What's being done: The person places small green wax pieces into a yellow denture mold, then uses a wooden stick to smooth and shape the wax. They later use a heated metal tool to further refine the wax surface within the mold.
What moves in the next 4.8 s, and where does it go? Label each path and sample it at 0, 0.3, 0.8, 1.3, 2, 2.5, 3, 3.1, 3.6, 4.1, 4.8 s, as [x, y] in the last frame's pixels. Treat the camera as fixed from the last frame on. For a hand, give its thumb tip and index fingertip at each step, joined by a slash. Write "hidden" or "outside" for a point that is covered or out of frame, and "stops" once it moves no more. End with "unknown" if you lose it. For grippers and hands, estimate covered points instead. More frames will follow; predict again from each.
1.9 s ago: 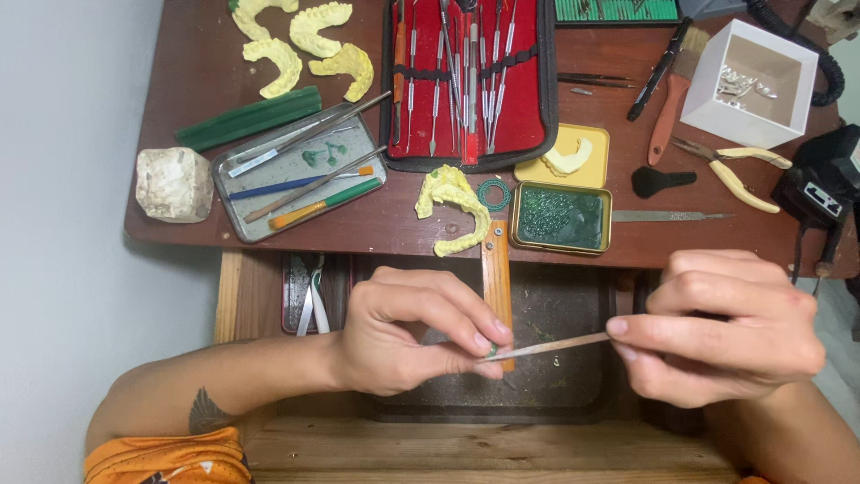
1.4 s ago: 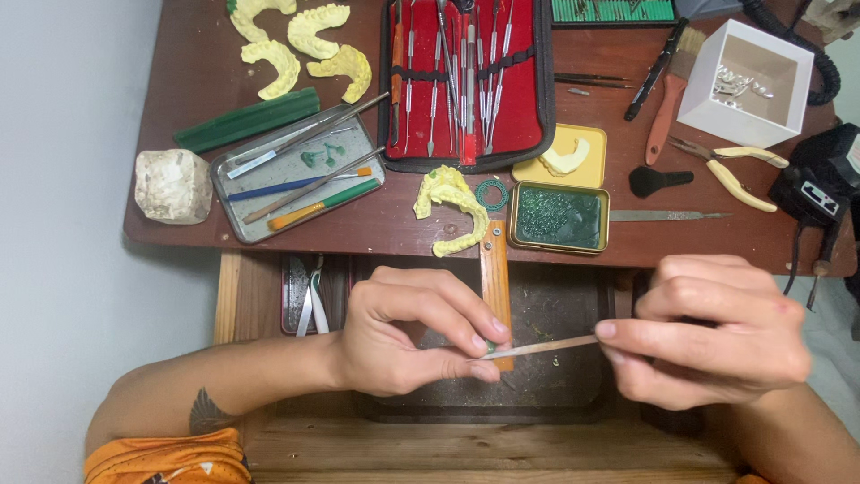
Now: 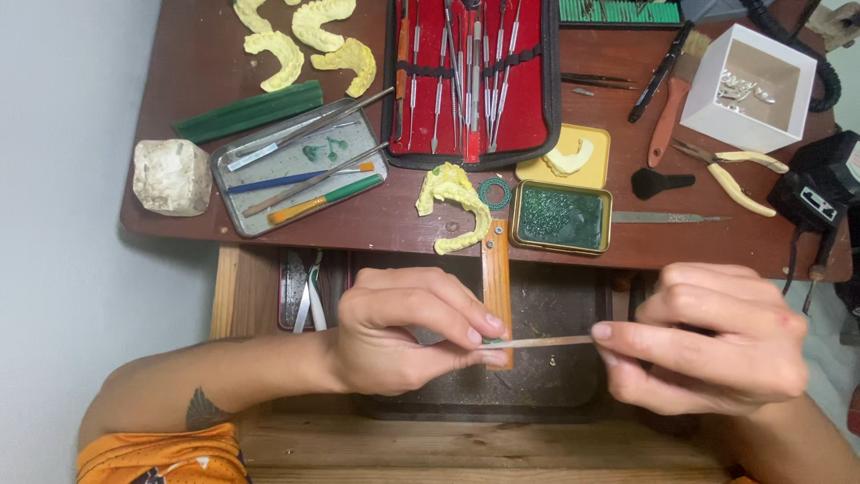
thin needle file: [537, 342] [538, 341] [557, 336] [561, 337] [554, 342] [553, 339] [551, 338] [540, 340] [540, 338] [560, 333] [536, 340]
right hand: [594, 332]/[600, 327] [594, 324]/[597, 321] [623, 313]/[624, 312] [627, 315]/[628, 315] [616, 317]/[618, 317] [618, 311]/[617, 317] [613, 313]/[614, 313] [604, 313]/[604, 316] [603, 313]/[603, 316] [625, 310]/[627, 310] [601, 319]/[601, 318]

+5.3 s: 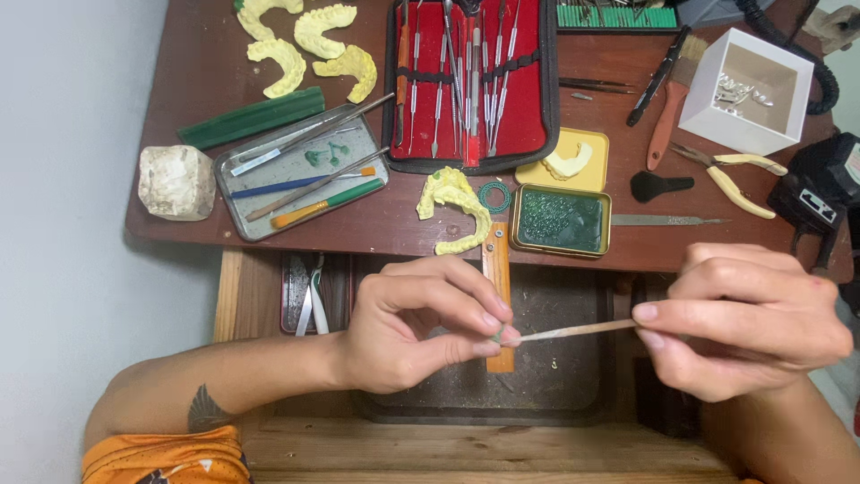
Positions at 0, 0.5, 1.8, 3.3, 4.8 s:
thin needle file: [575, 331] [561, 337] [534, 344] [547, 337] [556, 339]
right hand: [638, 311]/[643, 308] [622, 325]/[627, 316] [593, 324]/[592, 320] [604, 324]/[611, 322] [619, 324]/[619, 321]

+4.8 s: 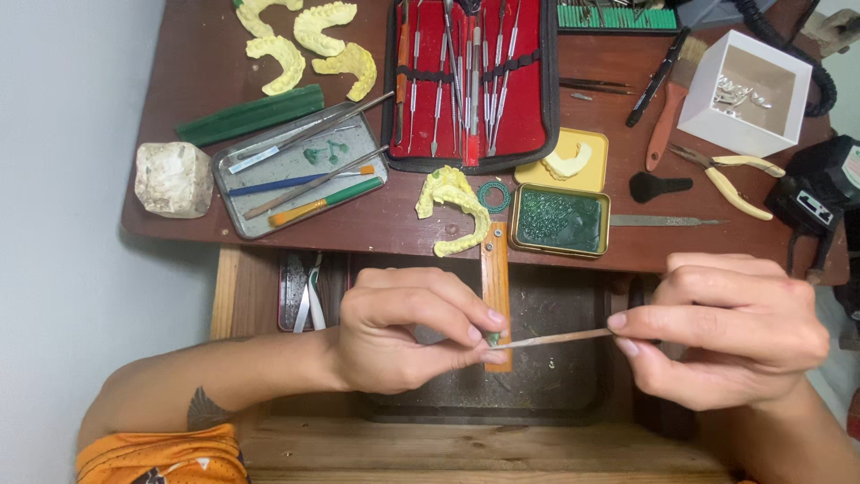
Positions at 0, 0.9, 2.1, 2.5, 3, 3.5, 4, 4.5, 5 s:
thin needle file: [554, 339] [581, 329] [570, 339] [543, 341] [542, 348] [539, 349] [551, 334] [561, 330] [553, 334]
left hand: [499, 358]/[478, 344] [497, 345]/[484, 329] [495, 359]/[476, 335] [495, 373]/[481, 343] [492, 369]/[477, 348] [498, 376]/[478, 351] [495, 355]/[467, 314] [493, 348]/[476, 331] [491, 338]/[477, 325]
right hand: [617, 324]/[617, 321] [646, 313]/[649, 310] [635, 322]/[636, 318] [607, 323]/[609, 320] [605, 323]/[608, 327] [608, 333]/[607, 330] [606, 319]/[612, 316] [633, 326]/[629, 319] [617, 329]/[621, 323]

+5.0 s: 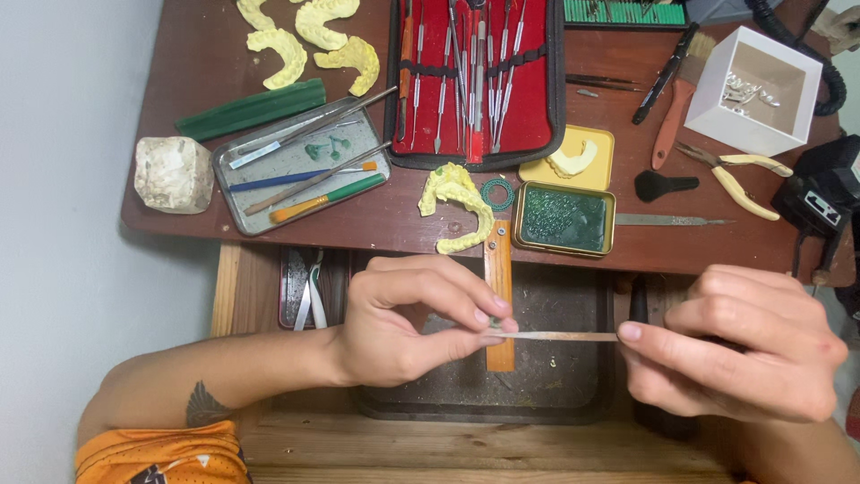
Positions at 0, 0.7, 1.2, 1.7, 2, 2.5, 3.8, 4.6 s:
thin needle file: [558, 336] [535, 343] [520, 345] [515, 343] [523, 342] [522, 339] [557, 336] [523, 342]
small green wax piece: [494, 323] [495, 340] [492, 342] [491, 341] [492, 339] [492, 336] [489, 351] [486, 342]
left hand: [496, 340]/[482, 327] [508, 368]/[477, 348] [506, 370]/[474, 345] [509, 375]/[475, 346] stops
right hand: [623, 332]/[628, 326] [595, 327]/[598, 324] [576, 332]/[580, 327] [570, 331]/[577, 326] [576, 331]/[582, 325] [576, 332]/[580, 323] [625, 321]/[624, 318] [582, 330]/[589, 325]

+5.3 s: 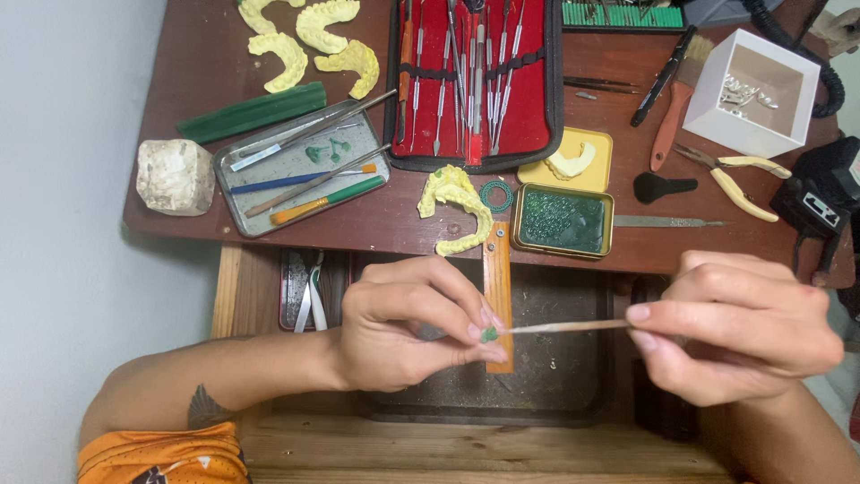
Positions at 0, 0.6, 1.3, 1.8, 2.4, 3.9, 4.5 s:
thin needle file: [570, 325] [560, 345] [555, 347] [540, 351] [548, 353] [527, 344] [527, 340]
small green wax piece: [489, 333] [484, 343] [496, 348] [493, 352] [497, 353] hidden hidden
left hand: [502, 363]/[477, 342] [499, 362]/[481, 319] [508, 374]/[489, 347] [507, 374]/[493, 337] [506, 367]/[489, 324] [511, 365]/[483, 312] [509, 361]/[478, 311]
right hand: [635, 313]/[636, 307] [626, 329]/[626, 326] [619, 329]/[618, 325] [597, 334]/[602, 328] [611, 337]/[613, 334] [584, 337]/[591, 332] [585, 332]/[593, 327]

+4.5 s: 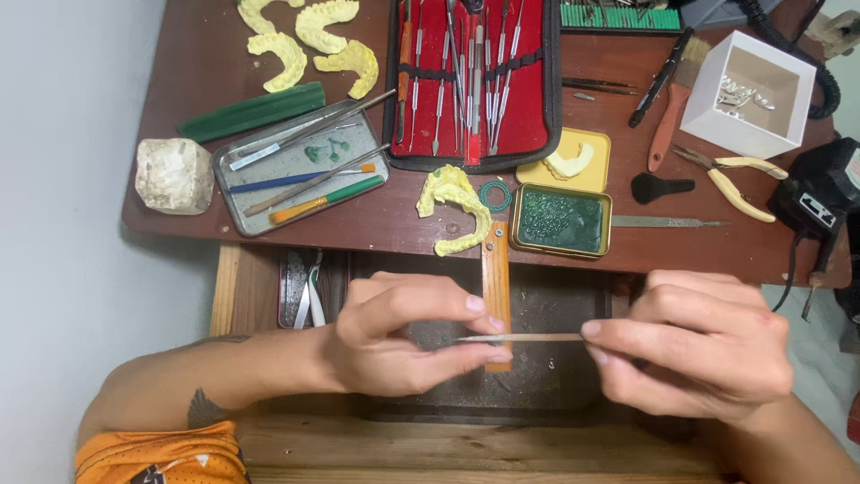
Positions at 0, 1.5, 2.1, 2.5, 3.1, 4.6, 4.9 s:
thin needle file: [525, 337] [533, 346] [532, 346] [527, 338] [530, 335] [643, 220] [643, 220]
small green wax piece: hidden [484, 343] [484, 343] hidden hidden hidden [473, 242]
left hand: [508, 358]/[477, 308] [503, 371]/[480, 342] [503, 373]/[480, 344] [507, 371]/[482, 340] [506, 369]/[482, 324] [474, 263]/[481, 273] [471, 247]/[476, 257]
right hand: [584, 330]/[591, 325] [590, 331]/[594, 329] [584, 338]/[591, 330] [579, 330]/[587, 322] [591, 333]/[598, 322] [484, 216]/[507, 194] [489, 207]/[496, 196]

